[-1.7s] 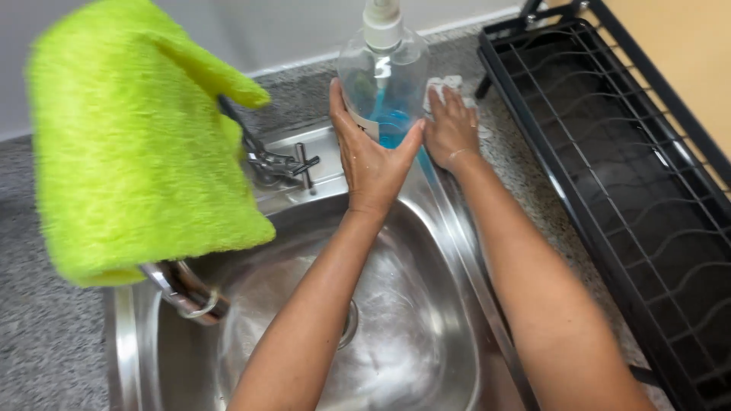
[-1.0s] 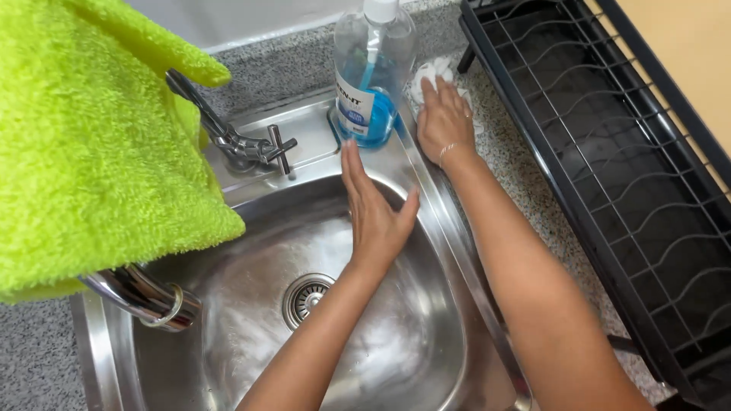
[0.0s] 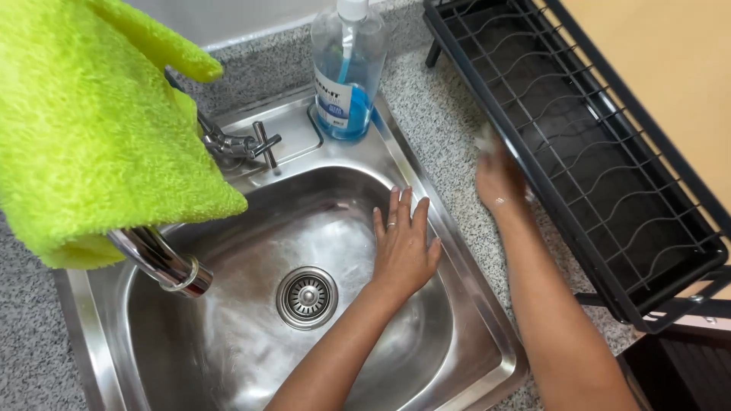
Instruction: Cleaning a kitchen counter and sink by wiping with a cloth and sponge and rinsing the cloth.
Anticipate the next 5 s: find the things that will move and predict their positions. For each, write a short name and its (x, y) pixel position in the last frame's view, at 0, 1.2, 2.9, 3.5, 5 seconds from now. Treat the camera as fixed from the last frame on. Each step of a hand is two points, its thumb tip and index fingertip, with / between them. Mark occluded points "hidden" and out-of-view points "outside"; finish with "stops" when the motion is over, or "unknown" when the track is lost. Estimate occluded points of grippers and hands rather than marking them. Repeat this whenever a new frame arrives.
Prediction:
white cloth: (489, 144) (450, 164) (519, 153) (409, 406) (399, 187)
left hand: (437, 242)/(426, 202) (443, 281)/(433, 238) (451, 256)/(447, 218) (373, 399)/(367, 351) outside
right hand: (477, 151)/(484, 131) (446, 182)/(443, 155) (530, 204)/(510, 174) outside/(385, 404) (408, 202)/(401, 173)

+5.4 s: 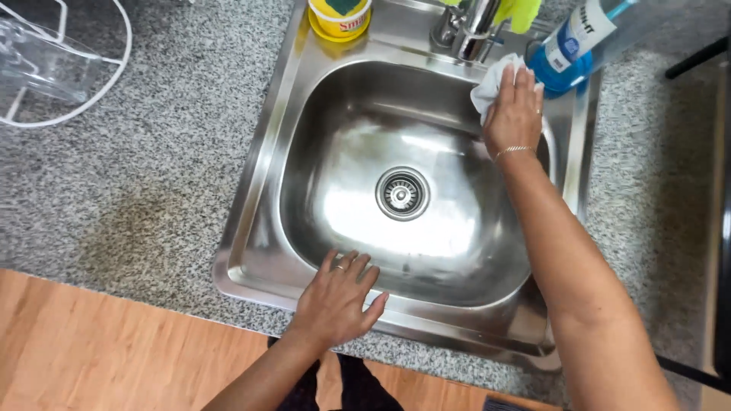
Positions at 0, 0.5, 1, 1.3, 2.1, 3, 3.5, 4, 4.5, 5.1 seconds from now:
white cloth: (498, 87) (475, 66) (419, 95) (405, 39) outside outside outside (286, 70) (247, 231) (403, 318)
yellow dish paste tub with green sponge on top: (339, 15) (339, 15) (339, 15) (364, 4) (254, 23) (298, 42) (349, 16) hidden hidden hidden
left hand: (388, 296)/(377, 268) (390, 294)/(376, 268) (337, 78)/(280, 1) (369, 34)/outside (230, 30)/outside (267, 40)/outside (323, 15)/outside unknown
right hand: (499, 100)/(512, 65) (486, 70)/(491, 50) (437, 98)/(430, 74) (420, 39)/(426, 15) (294, 15)/outside (335, 21)/outside (372, 34)/(369, 2) (282, 88)/(302, 56) (238, 266)/(219, 233) (387, 346)/(378, 321)

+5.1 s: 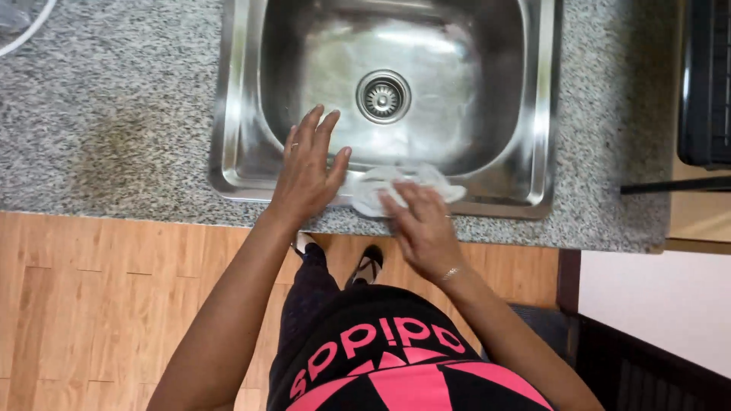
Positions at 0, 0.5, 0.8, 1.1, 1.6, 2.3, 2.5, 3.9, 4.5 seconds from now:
white cloth: (402, 190) (424, 212) (148, 203) (188, 216) (58, 201) (620, 258) (611, 259) (464, 222) (396, 212)
left hand: (348, 150)/(338, 113) (273, 125)/(269, 93) (143, 116)/(129, 78) outside (7, 96)/outside (459, 202)/(462, 170) (469, 200)/(469, 169) (269, 157)/(268, 126) (159, 133)/(171, 108)
right hand: (391, 220)/(379, 195) (424, 244)/(407, 225) (183, 233)/(153, 203) (232, 237)/(171, 240) (97, 225)/(57, 209) (607, 272)/(593, 259) (590, 278)/(605, 265) (453, 247)/(438, 227) (399, 234)/(387, 212)

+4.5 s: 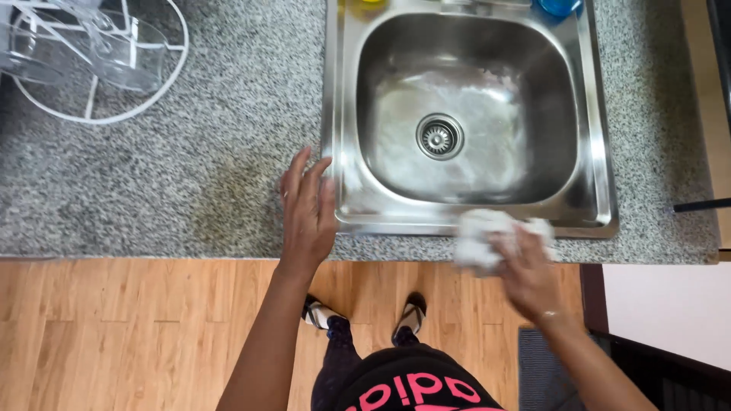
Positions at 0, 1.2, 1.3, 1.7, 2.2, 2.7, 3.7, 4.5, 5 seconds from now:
white cloth: (497, 240) (503, 60) (506, 61) (515, 41) (493, 53) (468, 67) (469, 44) (444, 79) (459, 70)
left hand: (329, 180)/(330, 159) (525, 50)/(507, 41) (515, 43)/(512, 38) (529, 8)/(511, 5) outside (440, 38)/(431, 53) (515, 13)/(493, 20) (413, 79)/(409, 86) (474, 73)/(464, 46)
right hand: (499, 260)/(490, 240) outside outside outside (483, 74)/(470, 42) (469, 66)/(462, 50) (446, 95)/(446, 81) (479, 68)/(470, 57) (474, 53)/(469, 36)

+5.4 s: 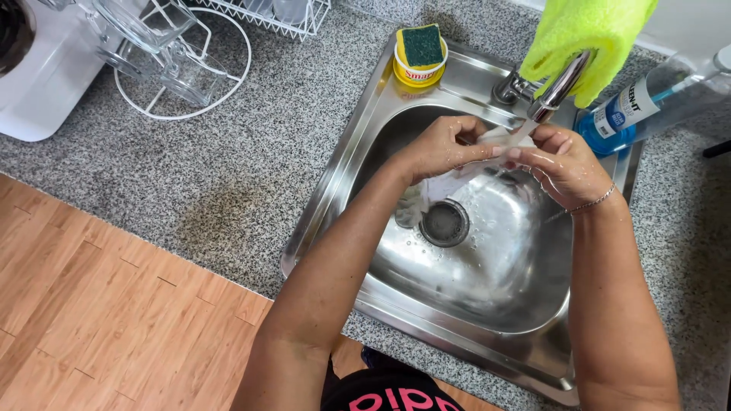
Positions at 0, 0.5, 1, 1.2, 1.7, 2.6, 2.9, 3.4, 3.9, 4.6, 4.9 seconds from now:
white cloth: (463, 169) (491, 156) (456, 189) (441, 195) (478, 166) (472, 185) (456, 159) (470, 176) (505, 171) (473, 179) (459, 182)
left hand: (501, 152)/(483, 150) (496, 127)/(479, 123) (499, 161)/(488, 142) (486, 146)/(479, 143) (471, 126)/(466, 128) (521, 147)/(506, 139) (484, 127)/(470, 125) (479, 211)/(485, 185) (474, 187)/(485, 162) (485, 162)/(487, 141) (458, 165)/(452, 159)
right hand: (511, 154)/(508, 148) (527, 151)/(521, 126) (510, 138)/(498, 130) (465, 188)/(473, 155) (524, 160)/(518, 148) (540, 148)/(547, 125) (453, 200)/(459, 189) (462, 192)/(472, 187) (523, 186)/(528, 165) (454, 189)/(455, 177) (446, 189)/(460, 180)

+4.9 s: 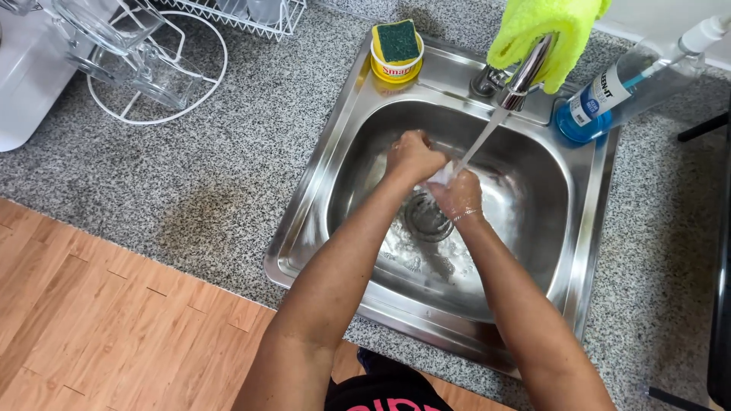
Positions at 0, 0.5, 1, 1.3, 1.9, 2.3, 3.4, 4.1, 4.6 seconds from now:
white cloth: (441, 175) (459, 189) (456, 188) (447, 186) (462, 189) (436, 205) (440, 184) (457, 188) (443, 192)
chrome cross-shaped tap handle: hidden hidden hidden (534, 94) hidden hidden (493, 62) hidden hidden
left hand: (438, 157)/(432, 152) (460, 172)/(474, 156) (459, 177)/(473, 173) (443, 170)/(470, 170) (460, 172)/(479, 161) (443, 188)/(437, 189) (461, 145)/(472, 177) (480, 175)/(482, 182) (458, 177)/(464, 179)
right hand: (429, 183)/(442, 173) (460, 218)/(458, 207) (516, 139)/(534, 105) (525, 112)/(542, 97) (467, 207)/(437, 198) (431, 214)/(441, 227) (412, 211)/(427, 231) (421, 211)/(419, 219) (420, 219)/(419, 224)

